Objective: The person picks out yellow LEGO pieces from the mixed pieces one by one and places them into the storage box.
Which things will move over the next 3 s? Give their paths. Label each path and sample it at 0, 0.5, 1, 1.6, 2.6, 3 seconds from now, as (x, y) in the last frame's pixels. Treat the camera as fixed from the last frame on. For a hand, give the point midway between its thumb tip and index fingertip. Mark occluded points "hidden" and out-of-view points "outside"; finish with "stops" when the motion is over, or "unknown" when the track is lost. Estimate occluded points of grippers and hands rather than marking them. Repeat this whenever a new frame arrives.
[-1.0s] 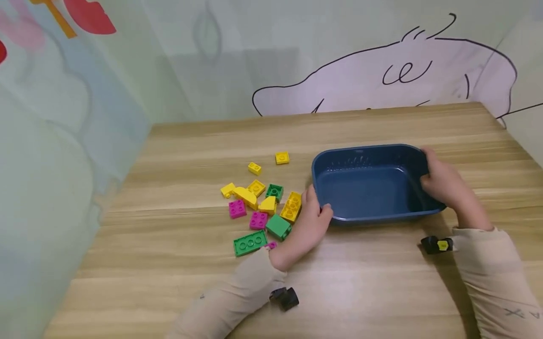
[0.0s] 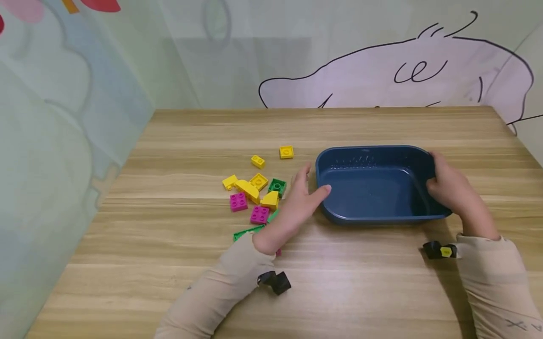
square yellow LEGO plate: (287, 152) (287, 152) (290, 153) (293, 155) (305, 151) (310, 144)
left hand: (310, 173) (292, 149) (286, 155) (284, 159) (294, 155) (299, 150)

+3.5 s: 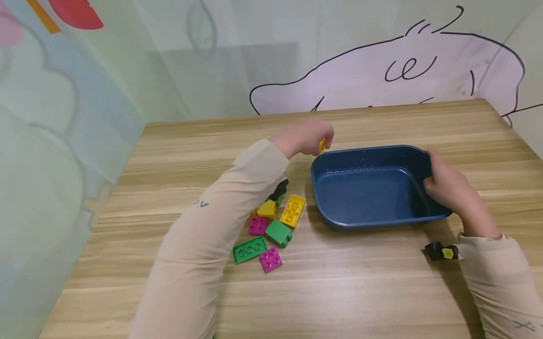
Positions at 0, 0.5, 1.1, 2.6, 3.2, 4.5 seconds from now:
square yellow LEGO plate: hidden (355, 149) (375, 168) (383, 188) hidden (385, 188)

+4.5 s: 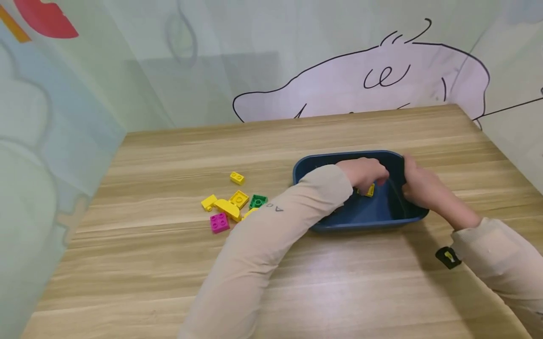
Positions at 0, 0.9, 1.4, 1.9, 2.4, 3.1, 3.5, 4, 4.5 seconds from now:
long yellow LEGO plate: (277, 220) (277, 220) (277, 220) (278, 218) (277, 220) (276, 214) (274, 205) (274, 197) (275, 192)
left hand: (360, 187) (314, 182) (271, 204) (277, 215) (277, 216) (274, 211) (271, 202) (273, 193) (276, 190)

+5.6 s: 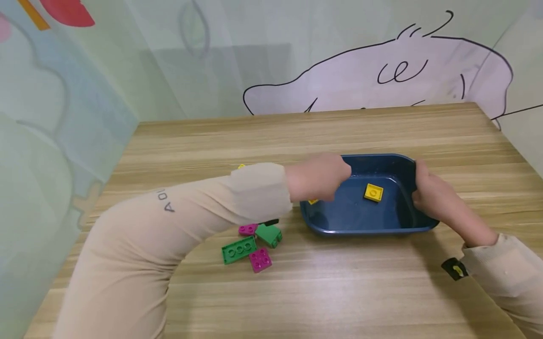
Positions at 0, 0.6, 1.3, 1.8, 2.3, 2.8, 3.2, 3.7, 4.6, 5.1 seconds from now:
long yellow LEGO plate: (317, 197) (351, 206) (379, 209) (382, 208) (377, 211) (373, 213) stops
left hand: (326, 190) (359, 201) (382, 210) (381, 211) (378, 212) (371, 218) (372, 221) (372, 224) (368, 215) (359, 208)

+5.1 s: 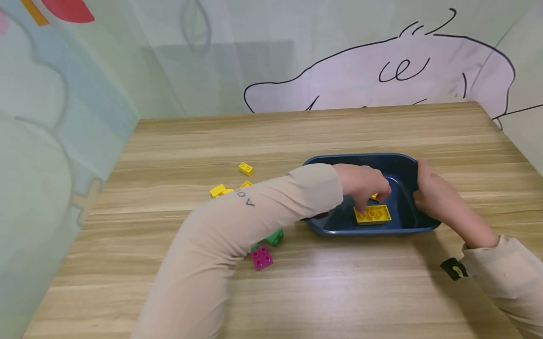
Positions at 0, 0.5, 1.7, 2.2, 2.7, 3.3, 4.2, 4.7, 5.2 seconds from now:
small yellow LEGO brick: (246, 169) (246, 169) (246, 169) (246, 169) (246, 169) (248, 169) (250, 171) (255, 163) (261, 154)
left hand: (360, 207) (348, 199) (310, 164) (283, 155) (261, 160) (249, 170) (244, 174) (245, 170) (255, 162)

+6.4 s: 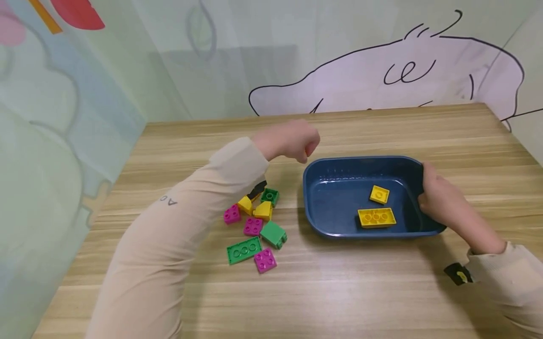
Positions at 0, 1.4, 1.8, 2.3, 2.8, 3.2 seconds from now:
left hand: (297, 160) (345, 173) (355, 180) (359, 190) stops

